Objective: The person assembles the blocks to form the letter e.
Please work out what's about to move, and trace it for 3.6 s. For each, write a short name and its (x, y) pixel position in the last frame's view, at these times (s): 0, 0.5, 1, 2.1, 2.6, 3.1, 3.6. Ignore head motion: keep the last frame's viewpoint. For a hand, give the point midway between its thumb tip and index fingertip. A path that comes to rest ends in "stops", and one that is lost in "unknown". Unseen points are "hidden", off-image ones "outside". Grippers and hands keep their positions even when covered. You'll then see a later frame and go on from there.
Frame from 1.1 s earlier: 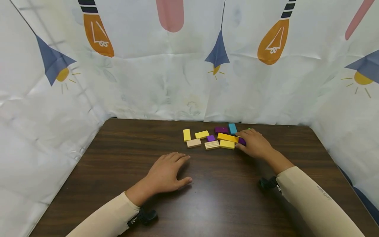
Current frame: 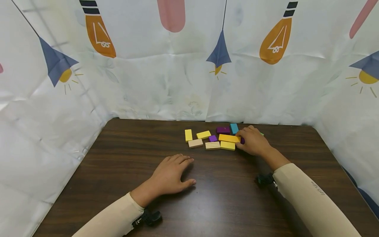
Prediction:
long orange-yellow block: (230, 138) (231, 140) (232, 149) (231, 168) stops
left hand: (186, 172) (186, 171) (188, 171) (200, 174) (204, 173) (210, 172) (213, 172)
right hand: (229, 141) (231, 145) (233, 154) (231, 171) (230, 173) (230, 172) (236, 155)

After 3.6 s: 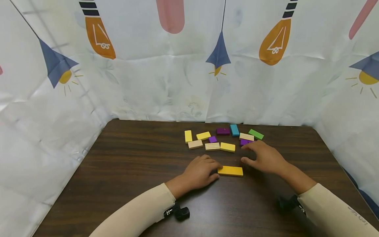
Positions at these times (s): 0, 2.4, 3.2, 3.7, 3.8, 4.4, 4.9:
long orange-yellow block: (230, 171) (228, 170) (222, 167) stops
green block: (256, 134) (257, 135) (246, 153) (242, 162) (241, 163) stops
left hand: (213, 173) (211, 172) (206, 169) stops
right hand: (235, 156) (251, 137) (241, 156) (236, 165) (235, 166) stops

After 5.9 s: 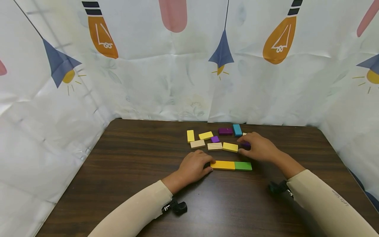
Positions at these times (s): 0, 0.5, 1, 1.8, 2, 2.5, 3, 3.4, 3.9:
short yellow block: (230, 147) (231, 147) (234, 147) (246, 152) (247, 153) (246, 156) stops
right hand: (231, 148) (224, 149) (228, 150) (241, 156) (243, 157) (244, 157) (243, 157) (242, 157) (242, 154)

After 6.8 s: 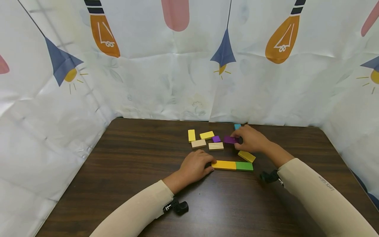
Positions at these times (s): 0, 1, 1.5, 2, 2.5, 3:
dark purple block: (231, 140) (227, 145) (228, 147) stops

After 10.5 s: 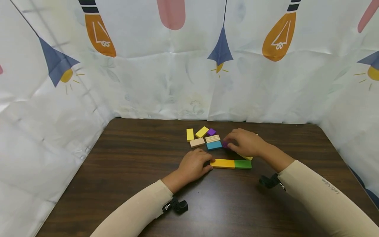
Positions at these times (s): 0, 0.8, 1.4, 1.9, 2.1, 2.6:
left hand: (206, 166) (206, 166) (206, 166) (198, 157) (192, 149) (187, 147)
right hand: (218, 146) (229, 170) (225, 174) stops

